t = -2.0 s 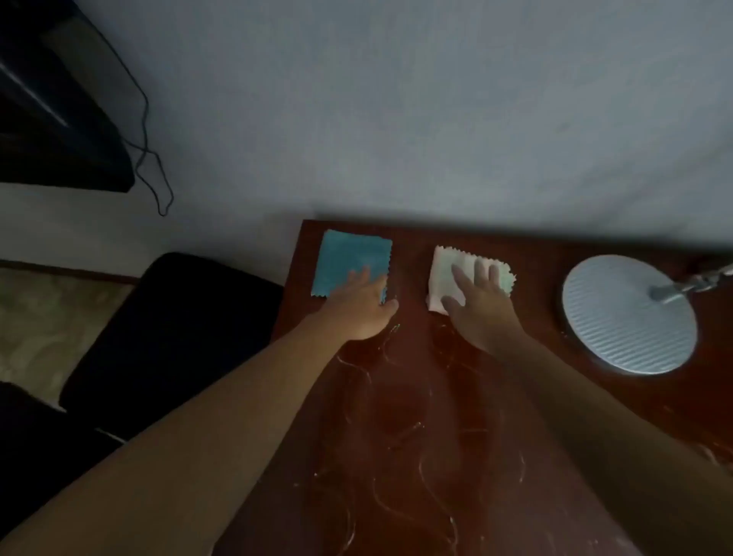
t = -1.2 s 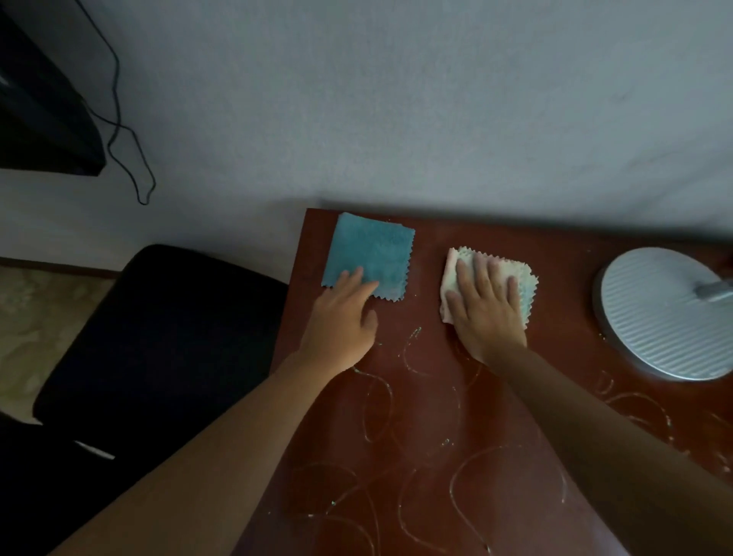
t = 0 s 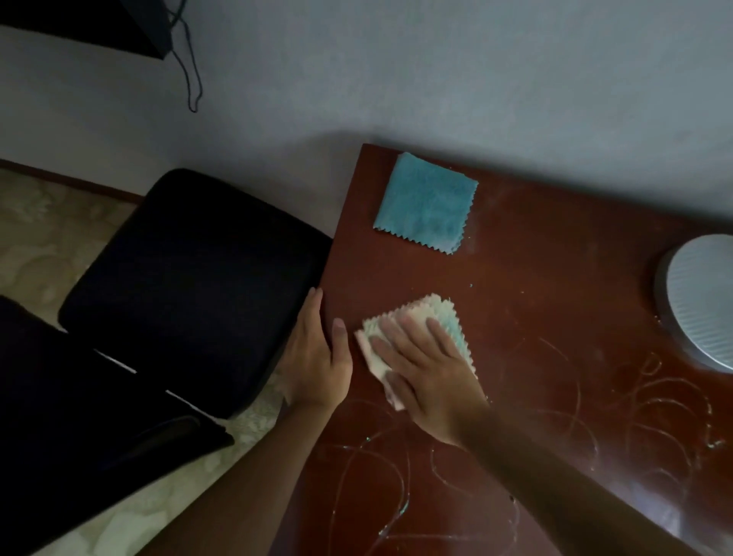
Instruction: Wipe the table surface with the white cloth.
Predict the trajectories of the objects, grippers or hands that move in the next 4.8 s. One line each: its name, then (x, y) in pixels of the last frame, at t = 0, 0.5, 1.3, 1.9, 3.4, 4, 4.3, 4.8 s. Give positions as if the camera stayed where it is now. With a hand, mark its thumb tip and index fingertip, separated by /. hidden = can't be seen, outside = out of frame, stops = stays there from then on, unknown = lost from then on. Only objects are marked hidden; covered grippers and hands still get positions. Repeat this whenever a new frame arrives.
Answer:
white cloth with zigzag edges: (417, 350) (417, 357) (448, 349) (491, 287) (377, 371) (358, 382) (331, 464) (358, 435)
left hand: (336, 319)/(316, 289) (308, 378)/(294, 361) (323, 382)/(291, 362) (325, 382)/(291, 362) (305, 381)/(291, 362) (257, 450)/(285, 460) (255, 462)/(276, 469) (249, 489)/(269, 473)
right hand: (391, 370)/(378, 333) (401, 377)/(380, 346) (428, 360)/(419, 334) (471, 288)/(464, 267) (358, 385)/(339, 362) (338, 393)/(320, 368) (316, 485)/(294, 461) (335, 446)/(321, 413)

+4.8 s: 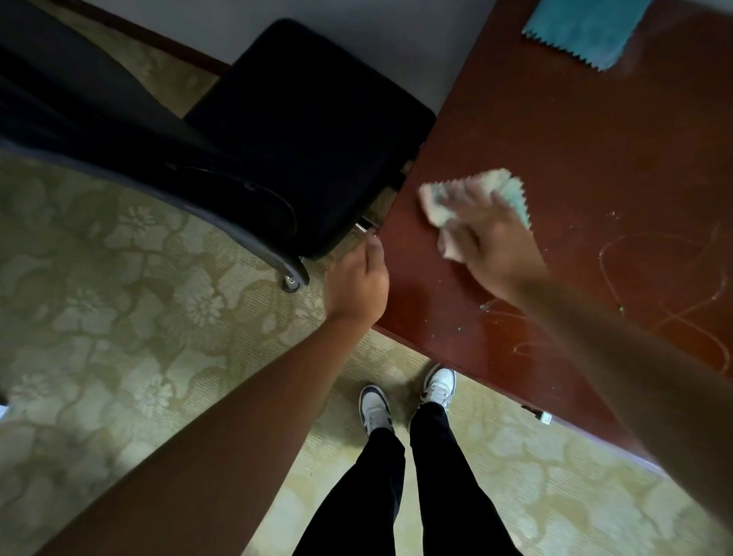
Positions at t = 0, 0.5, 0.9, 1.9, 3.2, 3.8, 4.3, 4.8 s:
white cloth with zigzag edges: (479, 214) (497, 197) (489, 212) (510, 262) (527, 309) (496, 266) (507, 217) (464, 201)
left hand: (371, 238)/(379, 247) (364, 253)/(372, 271) stops
right hand: (453, 223)/(442, 195) (473, 198)/(466, 169) (466, 223)/(458, 196) (480, 274)/(480, 237) (501, 312)/(499, 287) (471, 273)/(467, 240) (480, 208)/(486, 185) (438, 199)/(432, 174)

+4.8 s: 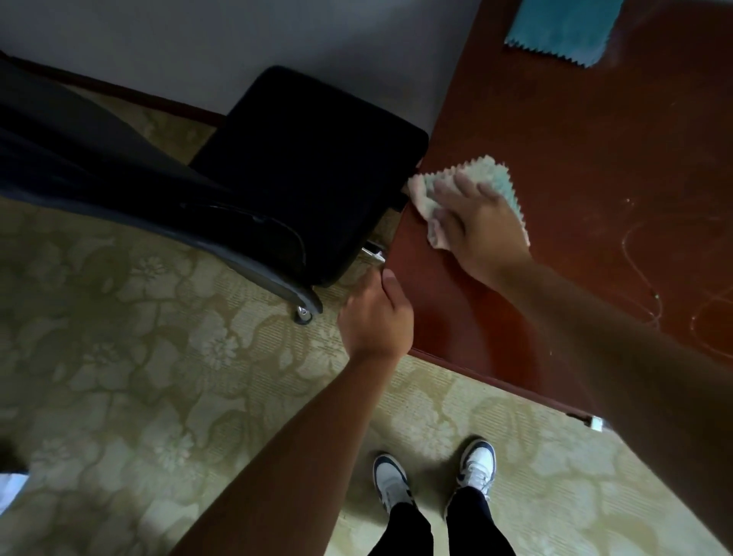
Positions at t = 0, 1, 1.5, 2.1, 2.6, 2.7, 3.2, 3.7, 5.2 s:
white cloth with zigzag edges: (472, 206) (477, 322) (716, 401) outside (691, 337) outside (652, 325) (628, 304) (581, 193)
left hand: (383, 271)/(388, 285) (386, 269)/(382, 279) (487, 281)/(473, 249) (524, 276)/(496, 248) (526, 275)/(498, 247) (524, 276)/(497, 248) (522, 274)/(497, 248) (524, 274)/(495, 249) (416, 261)/(415, 237)
right hand: (446, 208)/(436, 184) (450, 338)/(442, 307) (698, 418)/(685, 371) outside (661, 360)/(639, 307) (705, 257)/(699, 215) (636, 352)/(600, 318) (611, 331)/(573, 313) (552, 194)/(544, 162)

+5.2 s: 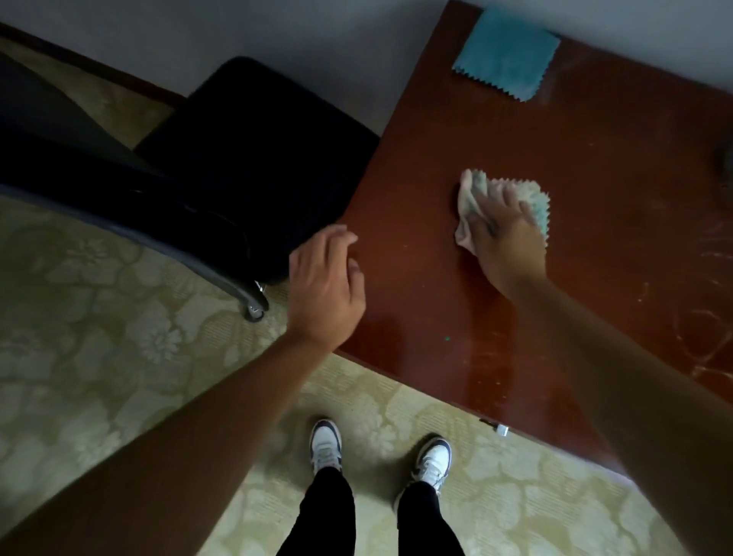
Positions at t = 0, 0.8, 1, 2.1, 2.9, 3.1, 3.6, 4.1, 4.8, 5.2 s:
white cloth with zigzag edges: (503, 216) (399, 360) (528, 360) (538, 338) (371, 288) (434, 322) (458, 263) (478, 172) (497, 153) (468, 135)
left hand: (348, 265)/(349, 242) (341, 264)/(351, 243) (406, 304)/(423, 284) (373, 292)/(380, 265) (320, 256)/(327, 247) (335, 257)/(328, 251) (356, 234)/(334, 244) (373, 193)/(355, 207) (388, 203)/(368, 178) (375, 190)/(361, 176)
right hand: (478, 214)/(474, 183) (373, 374)/(366, 346) (514, 365)/(525, 333) (504, 326)/(523, 297) (339, 296)/(350, 264) (403, 321)/(408, 298) (428, 263)/(429, 244) (451, 174)/(446, 158) (470, 161)/(468, 141) (438, 143)/(434, 122)

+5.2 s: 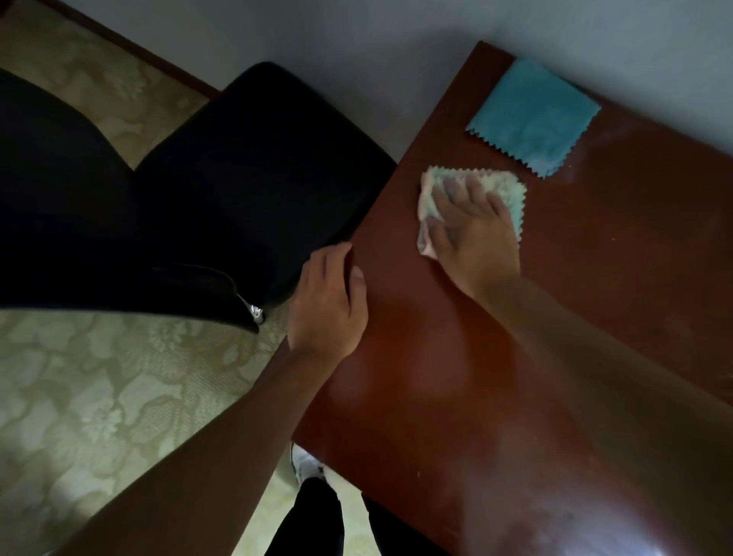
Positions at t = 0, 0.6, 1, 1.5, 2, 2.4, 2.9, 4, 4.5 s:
white cloth with zigzag edges: (471, 213) (429, 404) (600, 516) (628, 500) (545, 435) (557, 418) (567, 310) (641, 276) (617, 313)
left hand: (355, 269)/(345, 247) (352, 357)/(341, 318) (440, 435)/(434, 385) (463, 433)/(462, 389) (468, 441)/(461, 390) (467, 438)/(463, 389) (465, 419)/(454, 366) (484, 338)/(483, 300) (481, 335)/(473, 303)
right hand: (435, 220)/(437, 191) (391, 413)/(394, 380) (561, 499)/(574, 466) (592, 479)/(602, 446) (505, 435)/(506, 397) (519, 414)/(518, 377) (533, 297)/(535, 266) (606, 269)/(606, 240) (586, 312)/(578, 281)

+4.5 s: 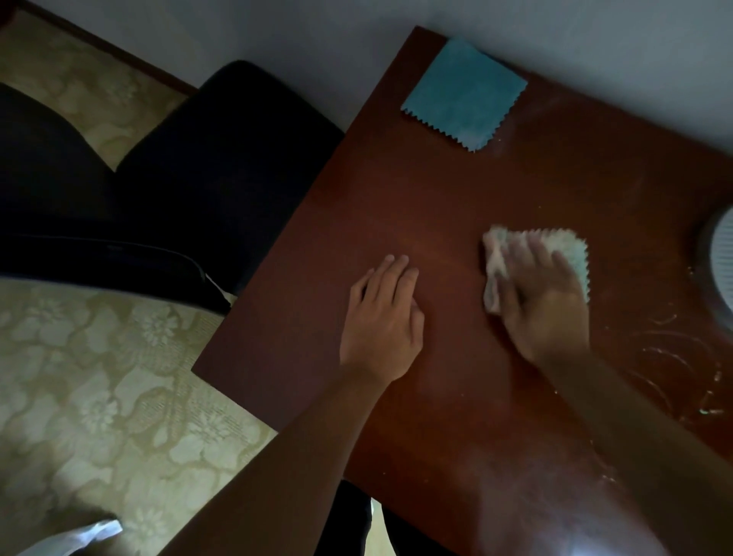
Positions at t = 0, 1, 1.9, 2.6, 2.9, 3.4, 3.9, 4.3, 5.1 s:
white cloth with zigzag edges: (536, 273) (613, 400) (657, 290) outside (706, 469) outside (700, 343) (696, 349) (691, 362)
left hand: (409, 298)/(407, 271) (489, 329)/(484, 297) (519, 328)/(509, 298) (569, 346)/(559, 316) stops
right hand: (507, 273)/(505, 246) (581, 407)/(578, 368) (626, 277)/(633, 250) outside (668, 459)/(665, 422) (716, 425)/(713, 394) (675, 332)/(673, 305) (664, 341)/(662, 314) (659, 353)/(661, 326)

